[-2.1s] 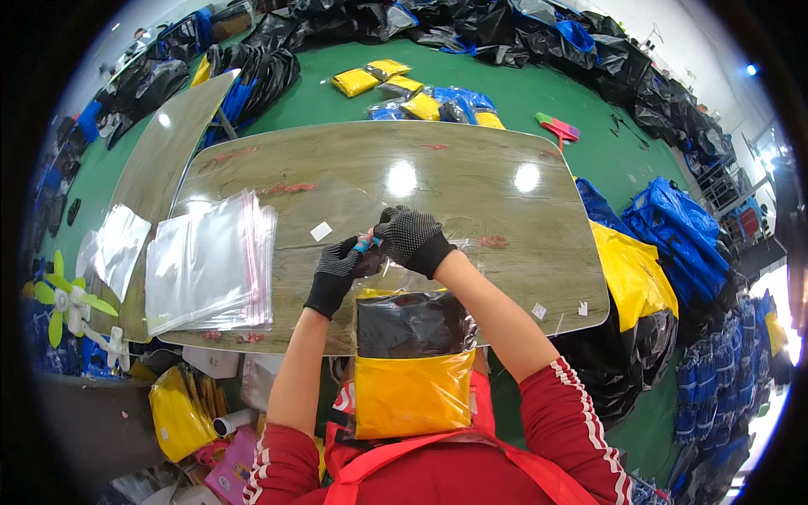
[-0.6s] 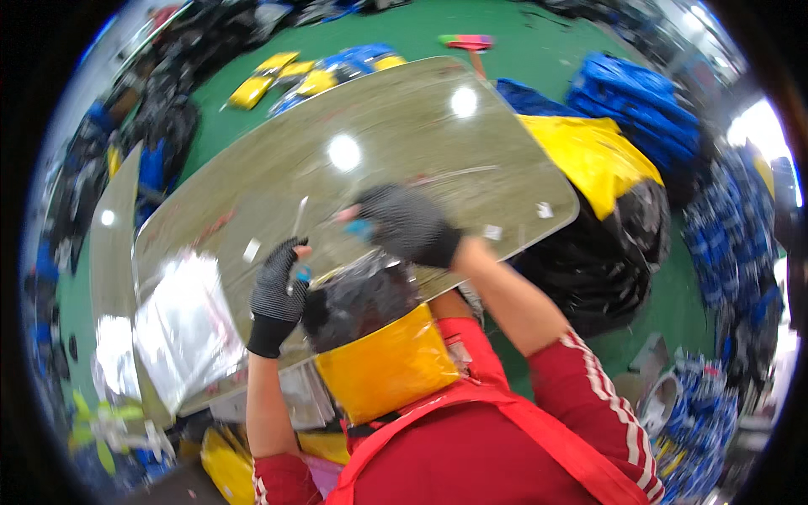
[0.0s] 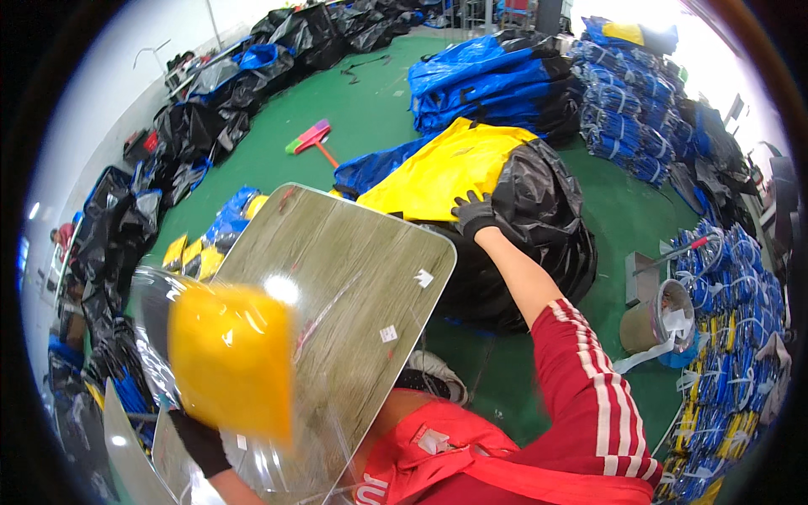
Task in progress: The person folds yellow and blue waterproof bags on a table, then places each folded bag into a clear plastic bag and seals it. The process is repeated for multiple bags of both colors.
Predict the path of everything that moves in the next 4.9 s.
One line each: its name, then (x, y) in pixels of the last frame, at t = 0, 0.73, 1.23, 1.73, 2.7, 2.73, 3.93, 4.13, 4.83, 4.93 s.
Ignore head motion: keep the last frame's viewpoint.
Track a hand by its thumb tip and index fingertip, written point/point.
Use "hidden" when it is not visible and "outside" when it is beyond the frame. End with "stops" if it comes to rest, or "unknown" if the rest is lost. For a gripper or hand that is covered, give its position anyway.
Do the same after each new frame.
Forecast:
folded yellow and black bag in clear plastic sleeve: (227, 356) hidden hidden (206, 272) stops
large yellow and black waterproof bag with straps: (473, 177) (381, 341) (296, 411) (307, 415) (296, 415) (298, 412) (287, 405) (301, 393) (320, 433) (325, 431)
left hand: (183, 405)/(189, 386) (251, 367)/(264, 355) (208, 470)/(207, 458) (260, 487)/(241, 487) (465, 427)/(454, 391) (471, 425)/(461, 389) (288, 368)/(261, 346) (325, 354)/(312, 328) (174, 429)/(172, 423) (252, 436)/(232, 414)
right hand: (451, 215)/(452, 204) outside (358, 308)/(367, 293) (365, 308)/(375, 282) (268, 244)/(269, 232) (268, 230)/(271, 221) (266, 273)/(259, 235) (245, 257)/(251, 248) (366, 375)/(350, 369) (342, 358)/(328, 342)

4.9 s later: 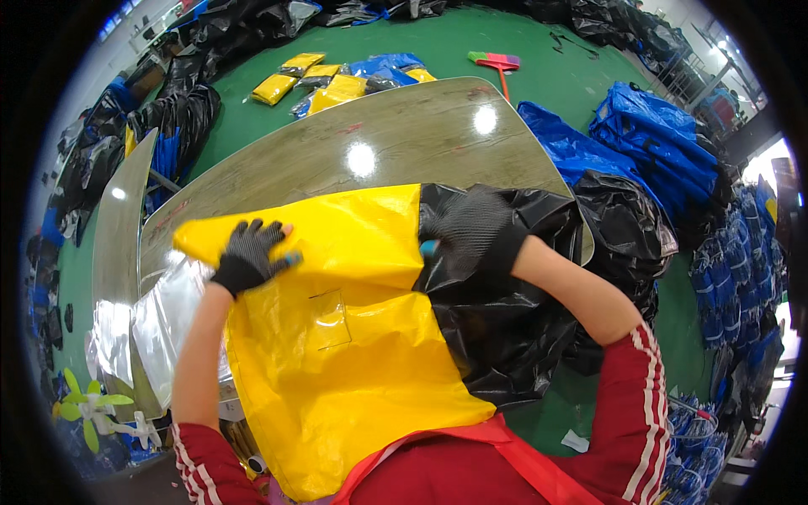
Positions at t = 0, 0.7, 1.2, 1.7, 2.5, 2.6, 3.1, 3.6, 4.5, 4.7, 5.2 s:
large yellow and black waterproof bag with straps: (391, 316) (400, 303) (414, 284) (414, 255) (410, 270) (415, 260) (412, 259) (409, 256) (393, 271) (393, 267) (417, 262)
left hand: (288, 265)/(280, 231) (428, 287)/(416, 231) (436, 271)/(431, 223) (275, 322)/(282, 298) (324, 300)/(308, 258) (321, 298)/(303, 254) (430, 263)/(438, 236) (428, 282)/(442, 260) (256, 319)/(256, 330) (244, 287)/(226, 262) (447, 279)/(437, 230)
right hand: (456, 259)/(449, 235) (525, 165)/(527, 157) (525, 336)/(506, 312) (483, 229)/(482, 222) (463, 245)/(482, 234) (505, 243)/(519, 231) (517, 270)/(533, 241) (467, 196)/(481, 180) (477, 209)/(495, 201) (473, 211)/(489, 205) (522, 206)/(528, 193)

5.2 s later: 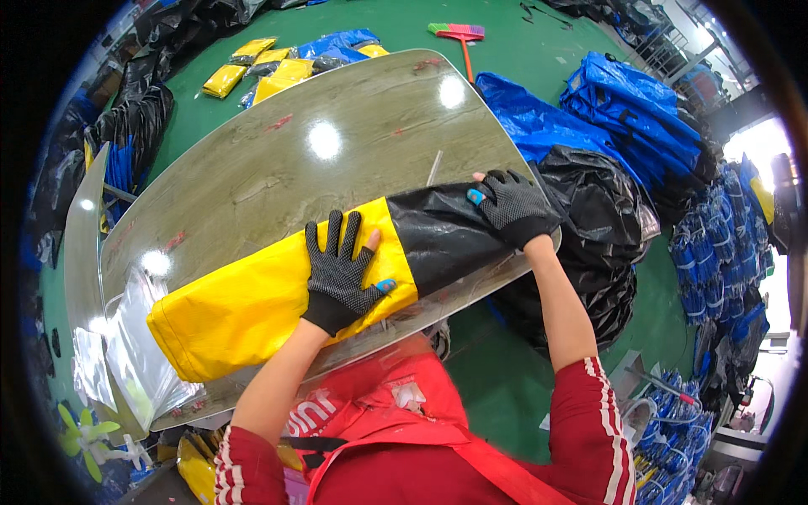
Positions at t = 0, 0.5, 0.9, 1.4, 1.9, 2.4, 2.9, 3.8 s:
large yellow and black waterproof bag with straps: (353, 268) (334, 269) (264, 307) (282, 293) (290, 289) (274, 290) (357, 256) (363, 269)
left hand: (389, 284)/(373, 230) (431, 251)/(423, 212) (313, 323)/(312, 285) (349, 297)/(336, 250) (205, 313)/(173, 296) (164, 305)/(174, 286) (435, 264)/(411, 234) (307, 224)/(285, 193)
right hand: (473, 195)/(482, 178) (500, 213)/(519, 194) (321, 317)/(310, 236) (365, 232)/(370, 208) (274, 276)/(267, 234) (258, 307)/(255, 279) (303, 321)/(299, 301) (370, 325)/(386, 261)

